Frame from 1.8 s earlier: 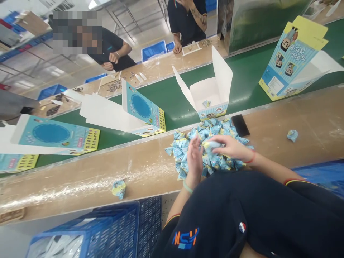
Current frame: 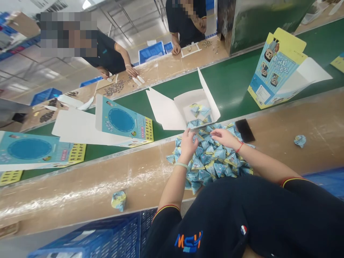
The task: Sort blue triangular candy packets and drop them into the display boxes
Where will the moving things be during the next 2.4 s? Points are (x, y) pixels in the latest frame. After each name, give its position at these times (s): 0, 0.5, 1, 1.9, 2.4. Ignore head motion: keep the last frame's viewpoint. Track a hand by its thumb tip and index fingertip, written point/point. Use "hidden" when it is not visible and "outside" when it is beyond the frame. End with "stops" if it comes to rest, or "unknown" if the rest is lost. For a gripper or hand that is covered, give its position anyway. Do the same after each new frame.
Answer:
blue triangular candy packet: hidden hidden (213, 131) (299, 66) hidden
left hand: (195, 139)/(196, 134) (203, 143)/(201, 134) (203, 142)/(201, 135) (200, 142)/(198, 136) (200, 140)/(197, 132)
right hand: (211, 137)/(209, 134) (212, 145)/(205, 136) (213, 139)/(211, 132) (289, 76)/(291, 67) (220, 126)/(218, 124)

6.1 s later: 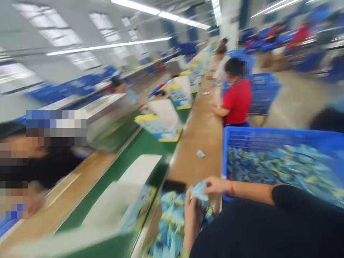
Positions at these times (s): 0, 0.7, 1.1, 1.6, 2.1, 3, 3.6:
open blue and yellow display box: (126, 208) (109, 232) (111, 245) (97, 238) (102, 239) stops
open blue and yellow display box: (161, 122) (161, 122) (161, 122) (161, 122) (157, 136) (161, 144) (158, 153)
blue triangular candy packet: (199, 191) (200, 184) (197, 177) (195, 162) (199, 166) (166, 149) hidden
left hand: (198, 190)/(197, 186) (144, 219)/(134, 217) (162, 231)/(154, 228) (134, 208)/(116, 212) (141, 141)/(143, 132) (159, 169)/(161, 166) (142, 169)/(131, 161)
right hand: (198, 197)/(197, 196) (200, 185)/(201, 185) (198, 177)/(200, 176) (195, 165)/(196, 165) (200, 166)/(198, 167) (168, 144)/(172, 144) (195, 185)/(195, 182)

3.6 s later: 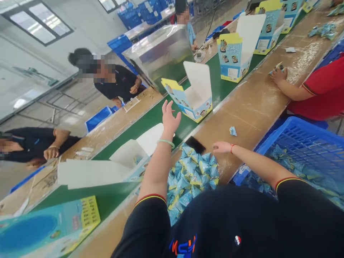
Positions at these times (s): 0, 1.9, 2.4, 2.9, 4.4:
blue triangular candy packet: hidden hidden hidden (270, 170) (226, 178)

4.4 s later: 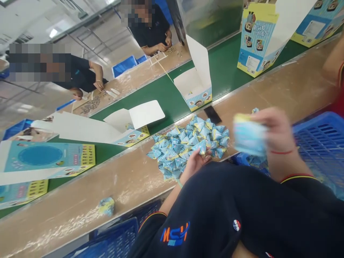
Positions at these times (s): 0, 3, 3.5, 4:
blue triangular candy packet: hidden hidden (209, 140) (205, 130)
left hand: (200, 149)/(205, 148) (202, 153)/(203, 149) (192, 149)/(193, 148) (185, 147)/(185, 146)
right hand: (250, 138)/(246, 122) (214, 156)/(216, 154) (213, 144)/(219, 142) (208, 133)/(201, 127)

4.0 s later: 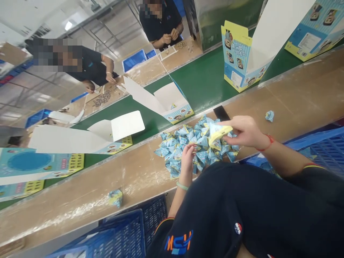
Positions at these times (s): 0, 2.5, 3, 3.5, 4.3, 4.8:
handful of blue candy packets: hidden hidden hidden (234, 147) (212, 149) (169, 155)
left hand: (193, 147)/(194, 146) (227, 152)/(228, 150) (231, 147)/(232, 147) (218, 135)/(231, 128) (212, 156)/(216, 139) (163, 155)/(164, 142)

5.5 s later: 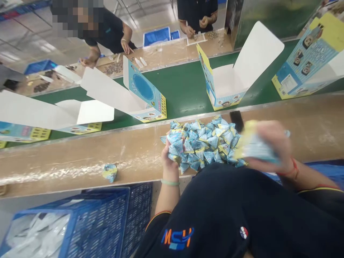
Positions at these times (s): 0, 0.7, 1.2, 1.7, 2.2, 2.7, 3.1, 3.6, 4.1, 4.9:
handful of blue candy packets: (176, 145) (193, 150) (200, 153) (183, 151) (182, 147) (200, 148) (188, 148) (198, 146) hidden hidden
blue triangular candy packet: hidden hidden (212, 139) (284, 124) (226, 140) hidden hidden hidden hidden hidden
blue triangular candy packet: hidden hidden hidden hidden hidden (211, 135) (255, 131) (225, 138) hidden hidden
blue triangular candy packet: hidden hidden hidden hidden hidden hidden hidden hidden (264, 131) (220, 133)
left hand: (171, 145)/(172, 132) (187, 149)/(191, 131) (208, 156)/(206, 131) (176, 149)/(177, 132) (176, 143)/(179, 132) (197, 139)/(198, 132) (182, 139)/(183, 136) (195, 134)/(196, 134) (173, 136)/(176, 131) (172, 138)/(175, 136)
right hand: (246, 153)/(252, 129) (215, 143)/(211, 129) (209, 145)/(208, 135) (248, 138)/(254, 110) (224, 148)/(220, 133) (211, 140)/(209, 128) (242, 145)/(248, 123) (219, 142)/(218, 129) (246, 142)/(254, 125) (221, 141)/(221, 138)

